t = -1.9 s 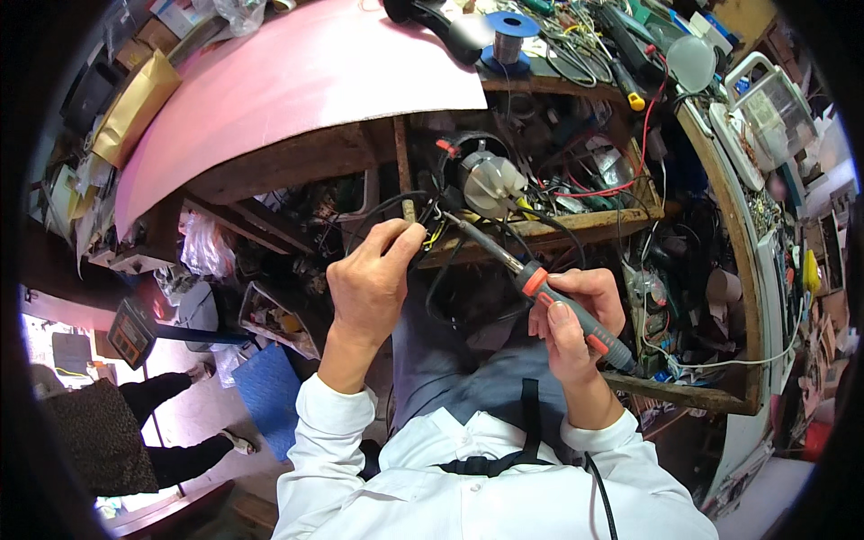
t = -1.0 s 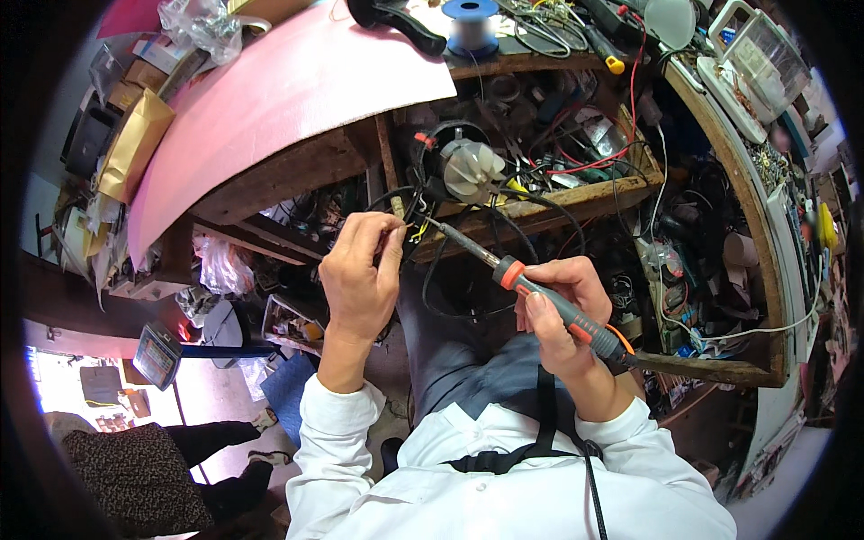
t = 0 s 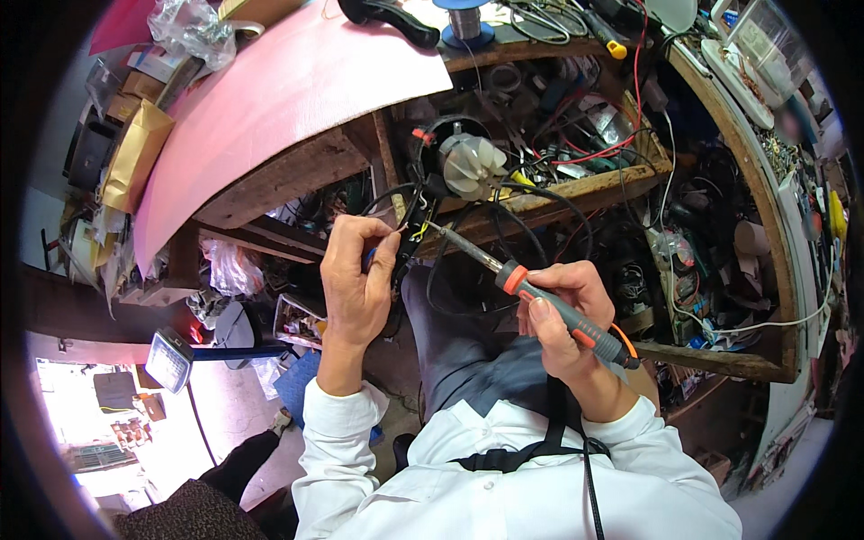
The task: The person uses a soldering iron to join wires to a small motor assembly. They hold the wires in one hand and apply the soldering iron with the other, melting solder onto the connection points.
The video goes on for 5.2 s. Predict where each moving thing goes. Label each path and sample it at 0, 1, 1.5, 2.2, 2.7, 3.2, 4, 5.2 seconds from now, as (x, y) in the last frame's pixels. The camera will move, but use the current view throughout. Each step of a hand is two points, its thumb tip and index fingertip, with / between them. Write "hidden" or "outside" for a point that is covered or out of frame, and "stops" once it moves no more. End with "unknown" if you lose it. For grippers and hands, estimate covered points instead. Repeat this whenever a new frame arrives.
grey and orange soldering iron: (524, 288) (514, 288) (512, 288) (509, 291) (507, 294) (496, 303) (488, 309) (481, 314)
right hand: (530, 302)/(535, 275) (517, 300)/(521, 275) (510, 298)/(517, 274) (509, 301)/(513, 278) (506, 309)/(511, 284) (496, 322)/(504, 295) (490, 328)/(496, 303) (479, 336)/(485, 312)

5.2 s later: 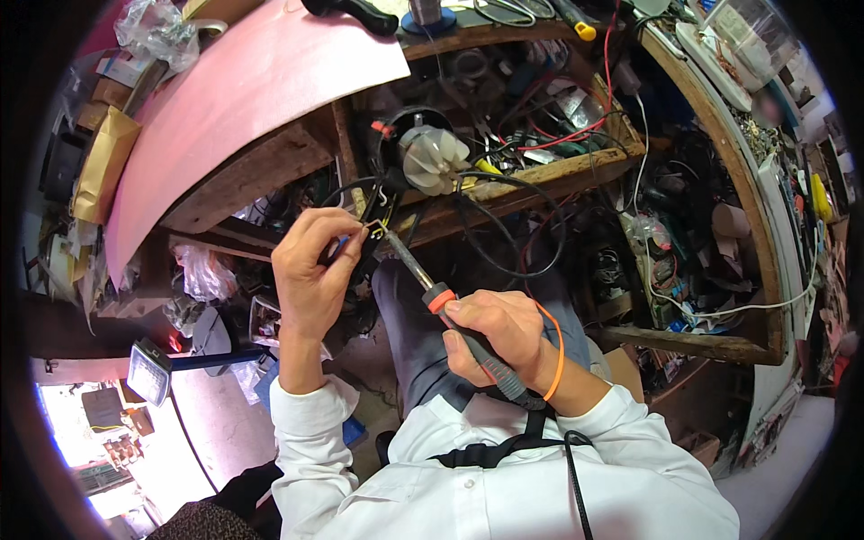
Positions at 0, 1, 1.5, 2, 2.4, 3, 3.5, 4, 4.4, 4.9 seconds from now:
right hand: (448, 331)/(452, 307) (444, 335)/(448, 311) (446, 332)/(448, 308) (443, 336)/(444, 312) (437, 339)/(436, 316) (440, 339)/(440, 314) (443, 335)/(446, 310) (445, 335)/(449, 309) (447, 334)/(453, 308) (450, 329)/(456, 304)

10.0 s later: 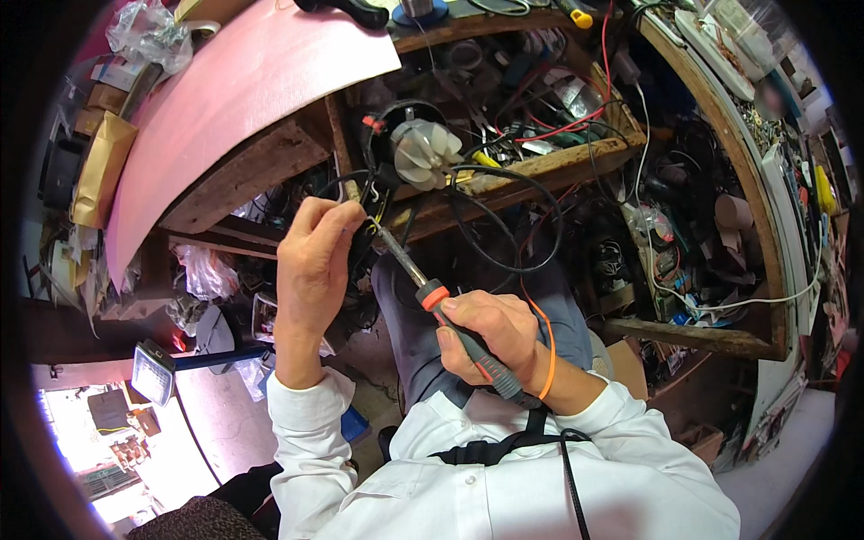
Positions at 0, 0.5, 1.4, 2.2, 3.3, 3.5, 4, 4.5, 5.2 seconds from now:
grey and orange soldering iron: (443, 306) (445, 306) (463, 302) (571, 245) (573, 242) (571, 242) (563, 247) (550, 261) (557, 270)
black power cord with blue and brown wires: (365, 217) (365, 217) (365, 217) (369, 218) (370, 220) (367, 223) (360, 234) (342, 245) (348, 248)
left hand: (351, 224)/(359, 208) (351, 223)/(359, 206) (349, 222)/(359, 209) (355, 225)/(365, 207) (356, 228)/(365, 210) (356, 228)/(364, 211) (359, 230)/(364, 212) (351, 251)/(343, 224) (370, 254)/(354, 236)
right hand: (442, 326)/(449, 302) (443, 325)/(450, 301) (463, 322)/(472, 298) (572, 292)/(594, 248) (582, 280)/(597, 239) (581, 282)/(594, 241) (571, 284)/(587, 243) (558, 297)/(571, 255) (557, 320)/(583, 270)

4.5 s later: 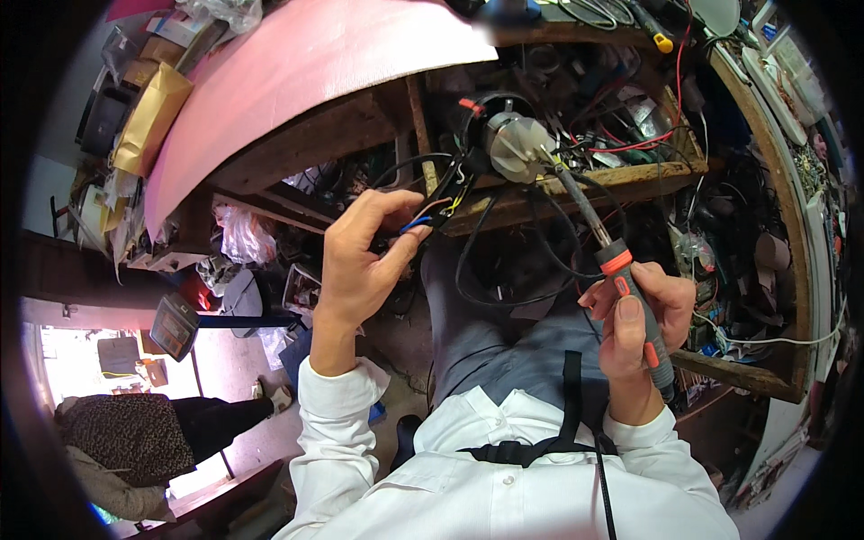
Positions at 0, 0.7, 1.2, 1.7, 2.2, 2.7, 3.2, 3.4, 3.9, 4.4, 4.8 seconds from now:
grey and orange soldering iron: (618, 269) (625, 278) (620, 275) (615, 275) (609, 276) (595, 272) (587, 270) (589, 271) (588, 270) (589, 278) (563, 311)
black power cord with blue and brown wires: (412, 224) (416, 229) (426, 230) (414, 229) (422, 232) (419, 230) (409, 231) (412, 231) (428, 232) (431, 233) (436, 232)
small motor with white fan: (514, 143) (514, 143) (514, 143) (514, 143) (523, 144) (519, 143) (519, 142) (521, 143) (533, 146) stops
left hand: (419, 232)/(416, 204) (437, 238)/(424, 217) (423, 241)/(429, 220) (420, 237)/(418, 222) (435, 232)/(421, 226) (429, 234)/(420, 224) (411, 234)/(417, 217) (416, 231)/(417, 216) (429, 250)/(428, 226) (426, 244)/(434, 230) (431, 247)/(438, 234)
right hand: (622, 304)/(637, 266) (619, 326)/(649, 282) (611, 321)/(644, 277) (614, 320)/(636, 274) (608, 322)/(632, 277) (591, 319)/(618, 274) (584, 317)/(610, 269) (578, 316)/(610, 274) (586, 318)/(610, 272) (582, 322)/(611, 281) (559, 341)/(577, 311)

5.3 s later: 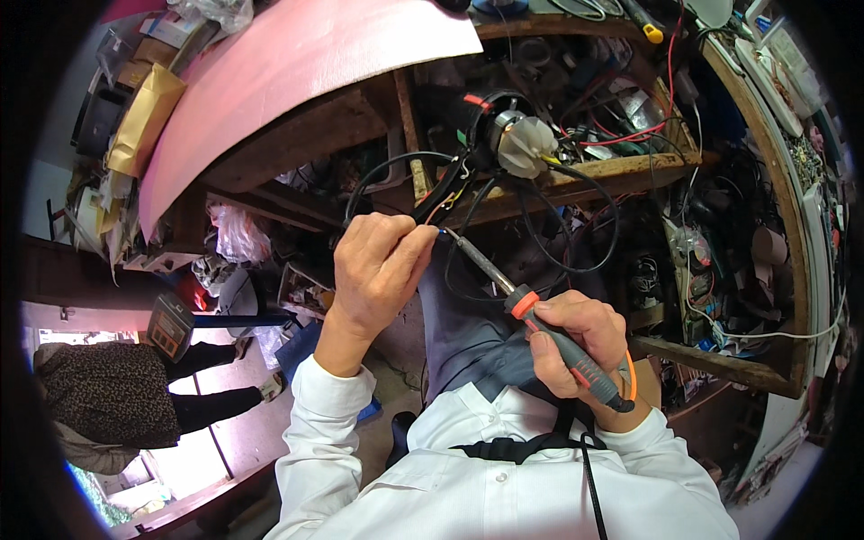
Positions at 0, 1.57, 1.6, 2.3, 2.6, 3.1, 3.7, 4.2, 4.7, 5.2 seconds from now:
grey and orange soldering iron: (531, 312) (537, 298) (537, 298) (524, 310) (520, 309) (493, 312) (496, 317) (495, 315) (493, 313) (482, 316)
black power cord with blue and brown wires: (427, 225) (415, 223) (415, 223) (413, 214) (413, 212) (414, 211) (408, 218) stops
left hand: (424, 240)/(429, 229) (410, 240)/(412, 224) (410, 239)/(412, 224) (397, 235)/(407, 215) (397, 231)/(408, 213) (398, 232)/(407, 213) (401, 232)/(405, 225) stops
right hand: (534, 336)/(543, 307) (531, 334)/(556, 302) (532, 334)/(556, 302) (520, 341)/(540, 308) (515, 340)/(533, 308) (486, 341)/(488, 320) (492, 350)/(493, 329) (493, 345)/(493, 325) (492, 340)/(489, 321) (476, 347)/(474, 335)

